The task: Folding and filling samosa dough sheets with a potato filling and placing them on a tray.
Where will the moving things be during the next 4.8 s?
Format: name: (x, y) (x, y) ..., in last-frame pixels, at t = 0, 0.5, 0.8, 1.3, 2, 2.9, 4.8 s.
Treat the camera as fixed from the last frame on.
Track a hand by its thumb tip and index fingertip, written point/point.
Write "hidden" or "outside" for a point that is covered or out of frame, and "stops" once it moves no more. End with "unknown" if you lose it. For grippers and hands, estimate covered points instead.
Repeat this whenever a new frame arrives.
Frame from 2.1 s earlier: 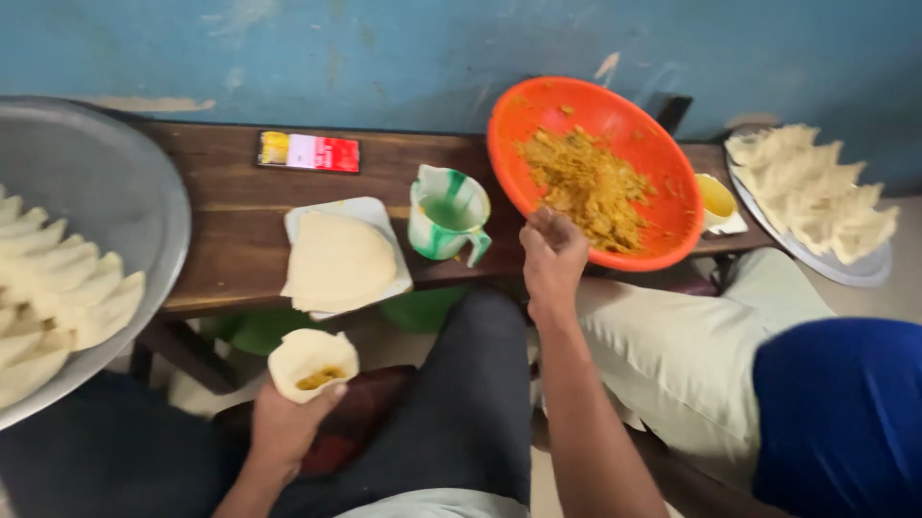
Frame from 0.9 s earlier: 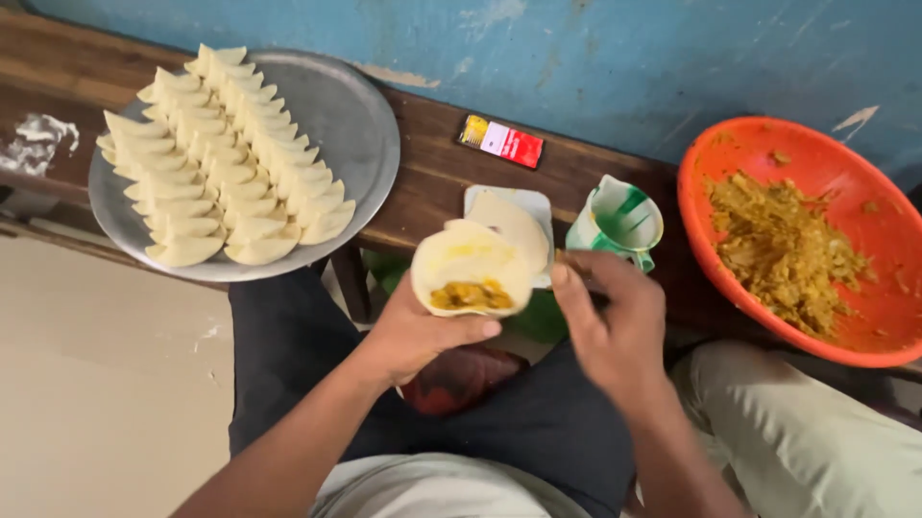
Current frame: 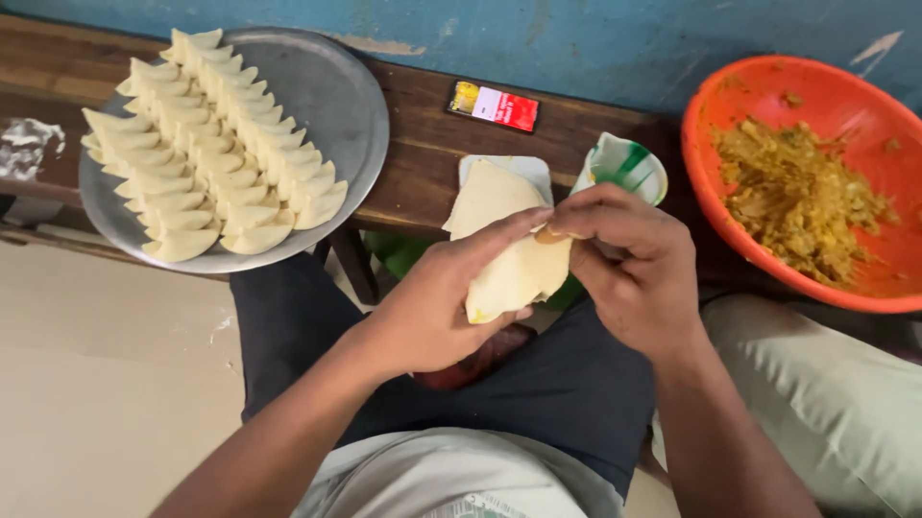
samosa dough sheet: (516, 276) (502, 294) (508, 306) (495, 307) (486, 290) (501, 329) (504, 239)
left hand: (524, 312)/(545, 208) (520, 351)/(564, 236) (534, 327)/(550, 275) (527, 315)/(542, 294) (487, 302)/(524, 258) (455, 247)/(533, 252) (405, 230)/(416, 209)
right hand: (568, 252)/(545, 236) (520, 316)/(525, 267) (528, 289)/(529, 274) (485, 293)/(494, 273) (542, 284)/(554, 277) (501, 328)/(559, 242) (525, 240)/(512, 224)

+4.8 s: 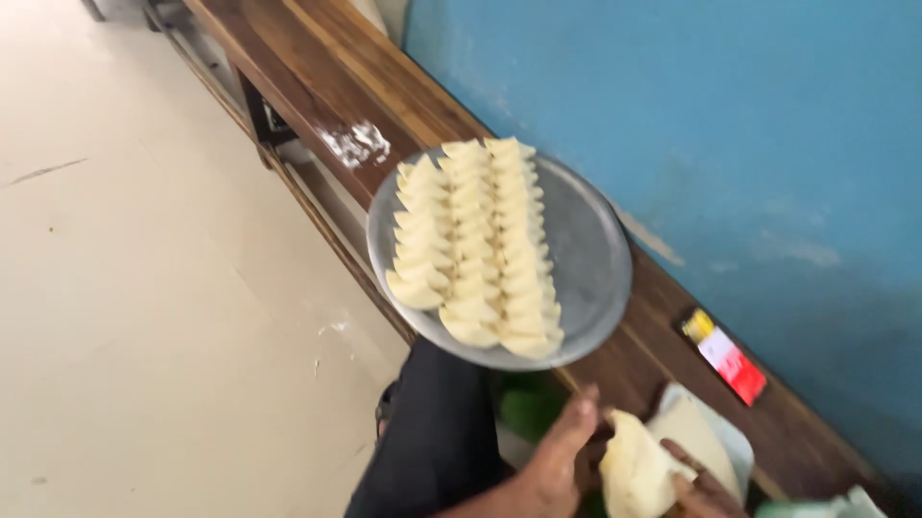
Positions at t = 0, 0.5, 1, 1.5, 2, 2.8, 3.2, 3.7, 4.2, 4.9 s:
samosa dough sheet: (638, 468) (459, 161) (427, 165) stops
samosa dough sheet: (699, 436) (699, 436) (699, 436) (699, 436) (707, 502) outside outside outside outside outside
right hand: (676, 502)/(665, 468) (450, 151)/(452, 139) (505, 186)/(504, 179) (771, 462)/(775, 456) (714, 440)/(719, 436) outside outside outside outside outside

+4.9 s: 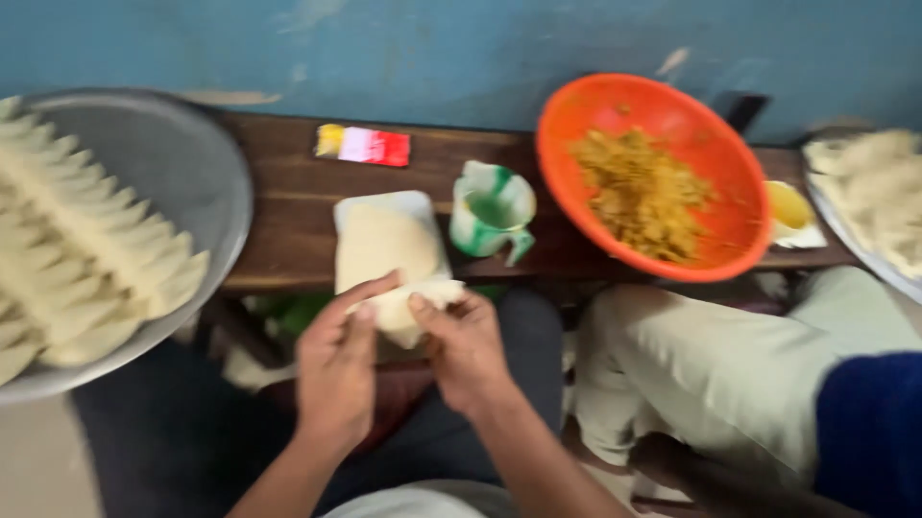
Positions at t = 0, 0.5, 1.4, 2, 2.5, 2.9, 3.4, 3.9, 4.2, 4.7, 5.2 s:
samosa dough sheet: (405, 307) (413, 302) (408, 347) (408, 343) (411, 318) (351, 317) (343, 321) (346, 327) (356, 352) (363, 350) (342, 326)
handful of potato filling: hidden hidden hidden hidden (604, 197) (357, 342) (355, 319) (365, 331) (357, 362) (364, 359) (347, 341)
left hand: (371, 306)/(393, 282) (426, 367)/(418, 327) (430, 379)/(403, 314) (428, 383)/(407, 317) (433, 350)/(416, 288) (389, 364)/(370, 293) (371, 339)/(356, 291) (385, 349)/(380, 313) (378, 378)/(368, 346) (381, 377)/(371, 348) (367, 352)/(351, 313)
right hand: (419, 297)/(418, 292) (384, 351)/(400, 353) (603, 234)/(616, 248) (620, 232)/(638, 250) (645, 184)/(622, 181) (375, 338)/(363, 333) (374, 371)/(331, 340) (383, 342)/(348, 310) (580, 216)/(580, 187) (654, 224)/(652, 207) (516, 213)/(513, 208)

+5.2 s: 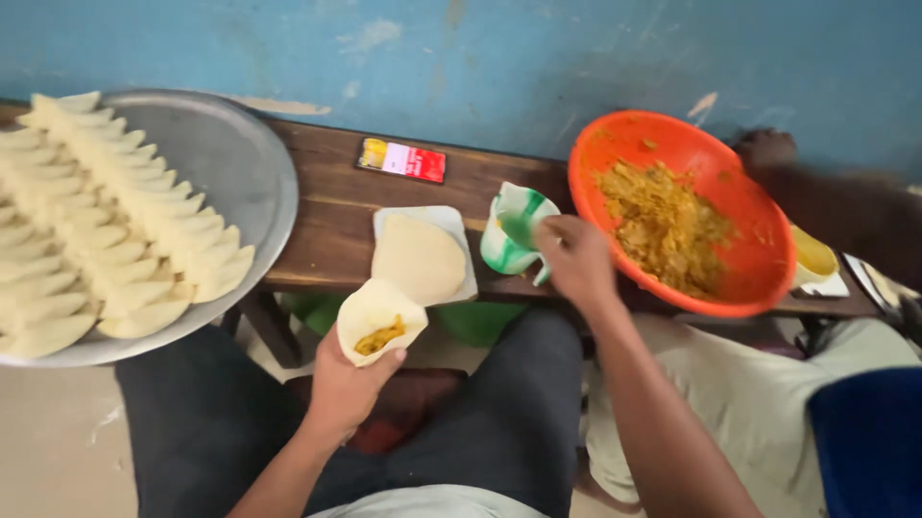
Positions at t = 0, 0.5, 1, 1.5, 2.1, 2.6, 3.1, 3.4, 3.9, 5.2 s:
samosa dough sheet: (379, 322) (398, 301) (371, 275) (375, 325) (394, 317) (389, 324) (381, 320) (383, 299) (423, 365) (434, 311)
handful of potato filling: (380, 338) (366, 325) (346, 307) (355, 338) hidden hidden hidden hidden hidden hidden
left hand: (398, 350)/(385, 311) (409, 340)/(405, 281) (387, 329)/(367, 262) (406, 353)/(392, 262) (419, 349)/(428, 322) (399, 343)/(412, 302) (373, 337)/(415, 295) (339, 312)/(407, 270) (375, 314)/(447, 302) (320, 313)/(317, 280)
right hand: (547, 232)/(544, 227) (379, 383)/(370, 308) (447, 279)/(451, 278) (398, 327)/(374, 309) (376, 333)/(381, 300) (383, 340)/(390, 290) (433, 310)/(433, 295) (389, 302)/(398, 288) (378, 386)/(434, 273) (470, 293)/(458, 277)

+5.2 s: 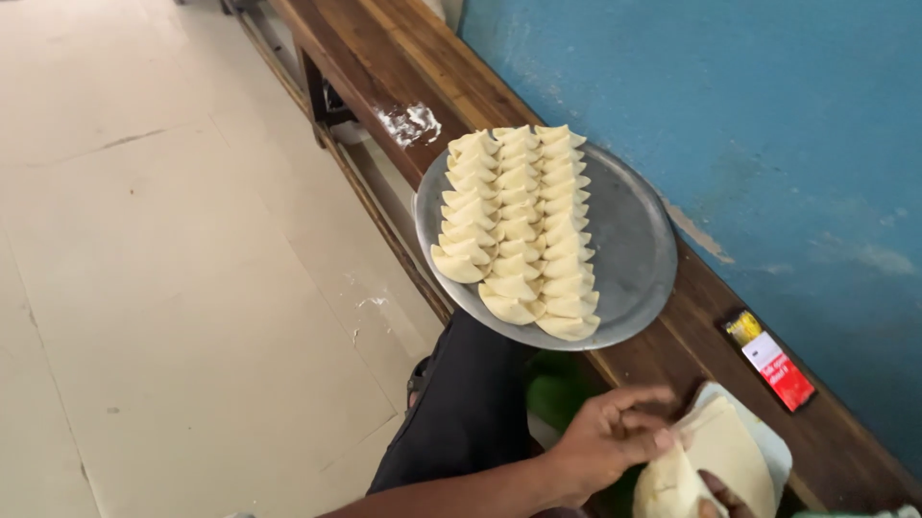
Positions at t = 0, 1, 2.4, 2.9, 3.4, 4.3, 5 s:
samosa dough sheet: (671, 486) (433, 221) stops
samosa dough sheet: (726, 452) (726, 452) (726, 452) (772, 489) (744, 482) outside outside
right hand: (707, 503)/(708, 476) (545, 241)/(548, 225) (756, 427)/(757, 424) (690, 491)/(702, 476) (776, 494)/(789, 488) outside outside

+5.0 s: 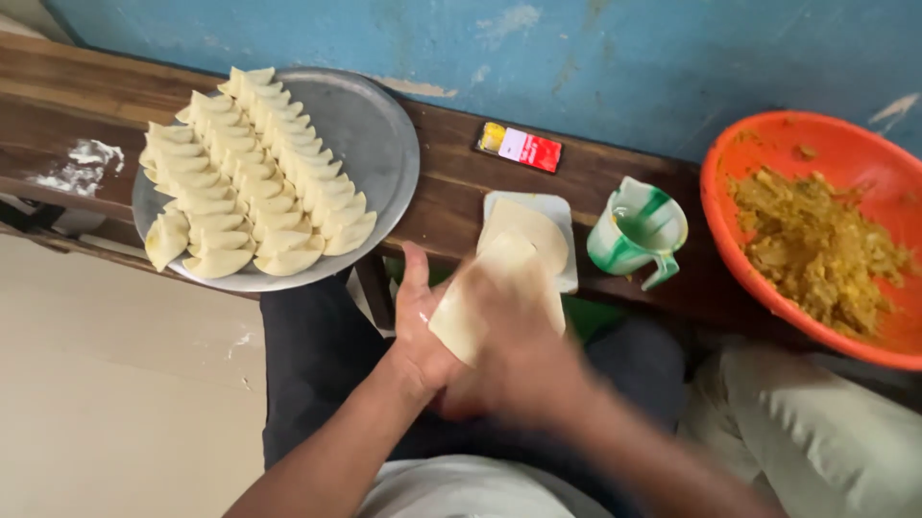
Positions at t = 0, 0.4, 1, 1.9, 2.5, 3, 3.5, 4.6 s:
samosa dough sheet: (493, 299) (510, 315) (526, 296) (514, 315) (495, 345) (503, 343) (513, 339) (500, 303)
handful of potato filling: hidden hidden hidden hidden hidden (802, 300) (861, 284) (496, 311)
left hand: (408, 243)/(513, 252) (420, 240)/(529, 252) (455, 230)/(502, 200) (525, 366)/(533, 326) (525, 366)/(516, 315) (526, 364)/(520, 315) (535, 363)/(528, 315) (508, 319)/(504, 291)
right hand: (462, 389)/(466, 304) (594, 288)/(529, 288) (526, 341)/(529, 283) (526, 335)/(528, 336) (788, 256)/(794, 246) (790, 268)/(791, 299) (863, 248)/(841, 255) (555, 311)/(541, 285)

